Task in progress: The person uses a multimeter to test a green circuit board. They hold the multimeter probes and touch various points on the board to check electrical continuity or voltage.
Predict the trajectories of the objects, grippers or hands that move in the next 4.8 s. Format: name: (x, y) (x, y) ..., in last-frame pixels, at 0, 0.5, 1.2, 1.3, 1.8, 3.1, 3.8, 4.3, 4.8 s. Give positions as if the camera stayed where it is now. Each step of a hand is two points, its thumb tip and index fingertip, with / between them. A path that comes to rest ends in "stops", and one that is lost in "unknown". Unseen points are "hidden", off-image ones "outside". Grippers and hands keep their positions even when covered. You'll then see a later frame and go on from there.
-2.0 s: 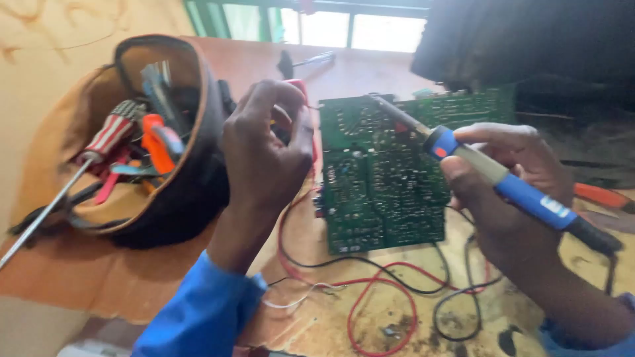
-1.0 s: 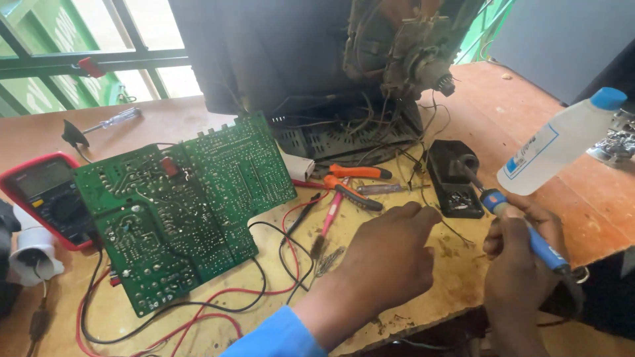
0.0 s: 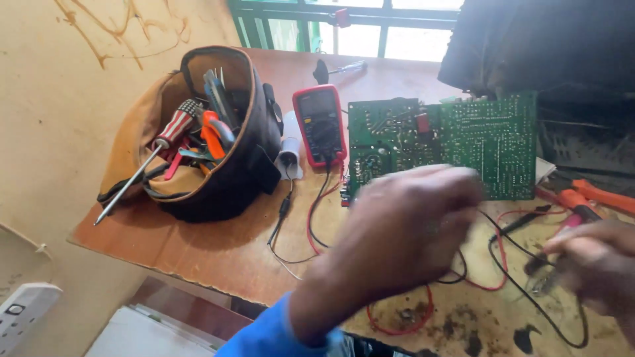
thin white wire: (296, 276) (282, 278) (332, 207) (330, 188) (338, 225) (349, 235) (347, 232) (342, 235) (343, 224)
thin black wire: (298, 261) (315, 254) (344, 190) (354, 205) (359, 221) hidden hidden hidden (328, 246)
left hand: (471, 220)/(469, 222) (309, 254)/(323, 255) (345, 194)/(355, 200) (354, 217)/(362, 223) (368, 231)/(383, 225) (371, 222)/(373, 220) (369, 221)/(373, 222) (364, 218)/(369, 224) (340, 209)/(341, 222)
right hand: (533, 251)/(506, 257) (344, 289)/(352, 282) (401, 225)/(406, 219) (393, 244)/(392, 224) (397, 235)/(392, 232) (382, 238)/(385, 230) (382, 236)/(383, 233) (381, 240)/(382, 235) (389, 229)/(391, 219)

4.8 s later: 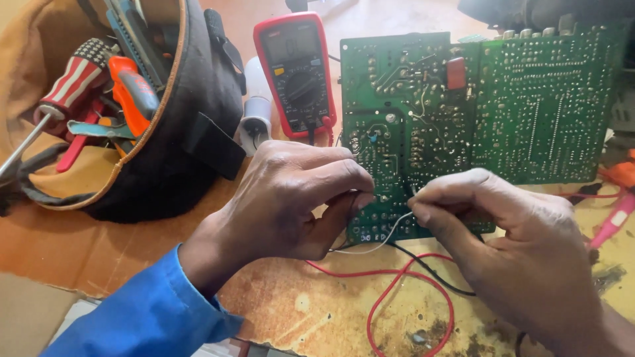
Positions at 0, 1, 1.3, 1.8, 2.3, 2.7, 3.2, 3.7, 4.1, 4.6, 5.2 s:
thin white wire: (382, 244) (397, 243) (388, 243) (366, 253) (364, 252) (365, 253) (368, 251) (362, 257) (336, 277) (370, 268) (360, 280)
thin black wire: (342, 247) (364, 247) (359, 250) (360, 250) (360, 248) (360, 248) (360, 248) (358, 248) (334, 235) (248, 229) (248, 229)
left hand: (356, 187)/(357, 203) (348, 196)/(344, 207) (344, 200)/(343, 208) (335, 205)/(337, 209) (335, 204)/(335, 209) (336, 205)/(336, 208) (337, 205)/(337, 210) (339, 208)/(339, 212) (303, 206)/(310, 202) (291, 150)/(248, 167) (302, 129)/(295, 127)
right hand: (417, 209)/(420, 196) (431, 201)/(427, 180) (406, 195)/(418, 180) (398, 194)/(410, 193) (400, 194)/(411, 197) (399, 197)/(412, 200) (399, 199)/(410, 201) (397, 204)/(407, 206) (370, 250)/(368, 232) (356, 315)/(338, 296) (363, 271)/(351, 249)

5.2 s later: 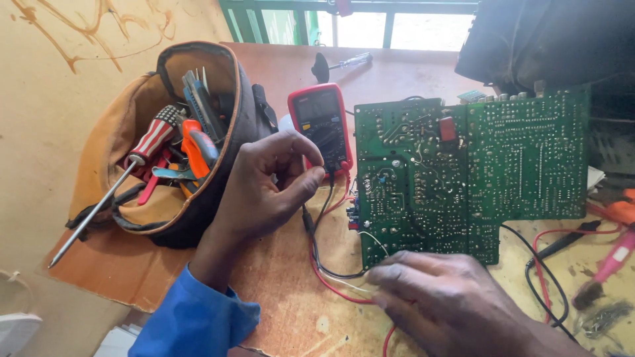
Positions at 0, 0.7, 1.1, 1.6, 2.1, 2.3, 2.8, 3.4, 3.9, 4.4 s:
white light bulb in holder: (286, 125) (289, 136) (281, 131) (262, 128) (259, 138) stops
thin white wire: (367, 291) (276, 289) stops
left hand: (325, 176)/(319, 175) (286, 187)/(294, 158) (275, 173)/(280, 162) (300, 170)/(288, 167) (310, 213)/(313, 193) (314, 219)/(321, 187) (306, 222)/(325, 211) (296, 220)/(325, 213) (388, 223)/(387, 199) (368, 217)/(358, 231)
right hand: (377, 298)/(367, 279) (381, 349)/(341, 321) (374, 340)/(356, 317) (376, 326)/(359, 307) (373, 331)/(351, 279) (355, 338)/(344, 262) (411, 290)/(385, 288) (439, 341)/(436, 336) (463, 219)/(454, 208) (485, 228)/(469, 215)

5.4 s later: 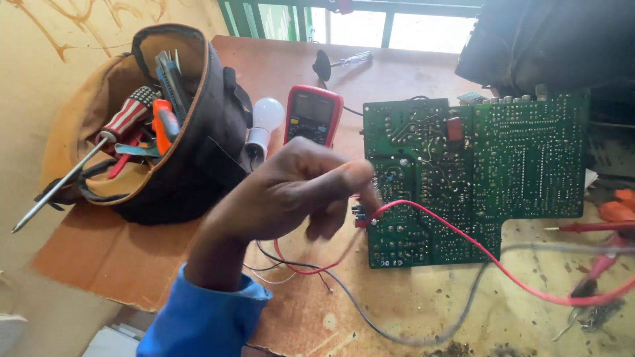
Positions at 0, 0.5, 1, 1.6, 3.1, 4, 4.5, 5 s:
red multimeter probe: hidden hidden (426, 207) (417, 176) (459, 274) (473, 283) (467, 286) (474, 288)
black multimeter probe: hidden hidden (398, 181) (386, 172) (345, 258) (346, 259) (361, 271) (354, 267)
left hand: (366, 175)/(372, 216) (483, 245)/(479, 208) (441, 178)/(403, 169) (437, 184)/(430, 187) (375, 253)/(383, 240) (369, 252)/(379, 247) (379, 259)/(380, 255) (377, 254)/(375, 253)

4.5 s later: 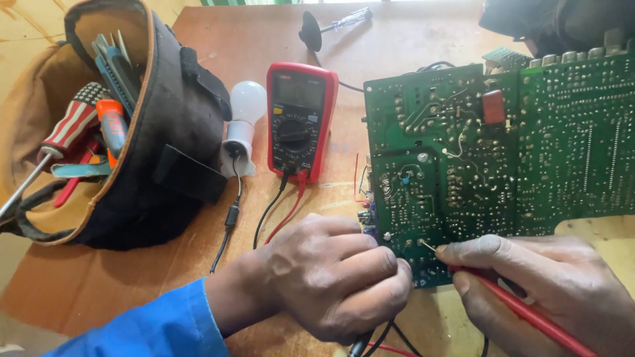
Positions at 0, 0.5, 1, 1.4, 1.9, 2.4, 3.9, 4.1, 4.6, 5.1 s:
red multimeter probe: (511, 300) (520, 303) (498, 256) (468, 251) (461, 253) (454, 257) (462, 251) (458, 249) (516, 233) (519, 218)
black multimeter probe: (375, 322) (368, 315) (320, 211) (318, 213) (317, 211) (317, 214) (324, 211) (319, 211) (302, 201) (313, 198)
left hand: (399, 291)/(397, 275) (396, 281)/(391, 272) (356, 207)/(363, 196) (354, 206)/(361, 196) (358, 207)/(364, 196) (360, 202)/(363, 196) (359, 202)/(364, 200) (354, 204)/(360, 202) (329, 200)/(344, 181) (342, 198)/(355, 182)
right hand: (462, 272)/(442, 254) (464, 273)/(447, 255) (452, 243)/(467, 216) (429, 236)/(432, 211) (425, 241)/(427, 208) (417, 242)/(420, 212) (425, 244)/(426, 207) (422, 244)/(427, 208) (502, 249)/(504, 219) (511, 237)/(513, 210)

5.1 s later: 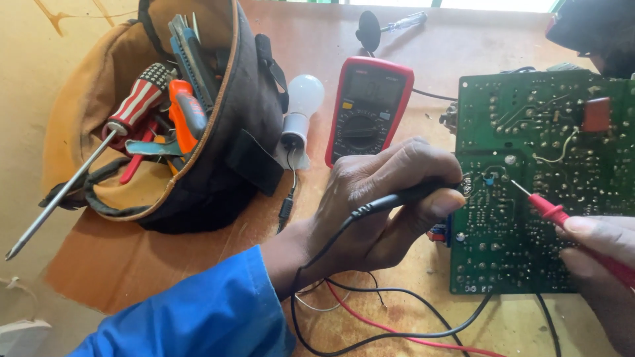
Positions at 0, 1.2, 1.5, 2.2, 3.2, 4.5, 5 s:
red multimeter probe: (580, 236) outside outside (628, 262) (630, 262) outside outside
black multimeter probe: (407, 195) (451, 214) (447, 213) (448, 210) (448, 207) (448, 209) (444, 212)
left hand: (450, 197)/(451, 183) (474, 214)/(493, 187) (472, 208)/(493, 181) stops
right hand: (571, 255)/(573, 227) outside/(627, 221) (621, 259)/(606, 216) (611, 264)/(591, 219) (601, 267)/(598, 225) (628, 279)/(603, 255) (615, 252)/(593, 205)

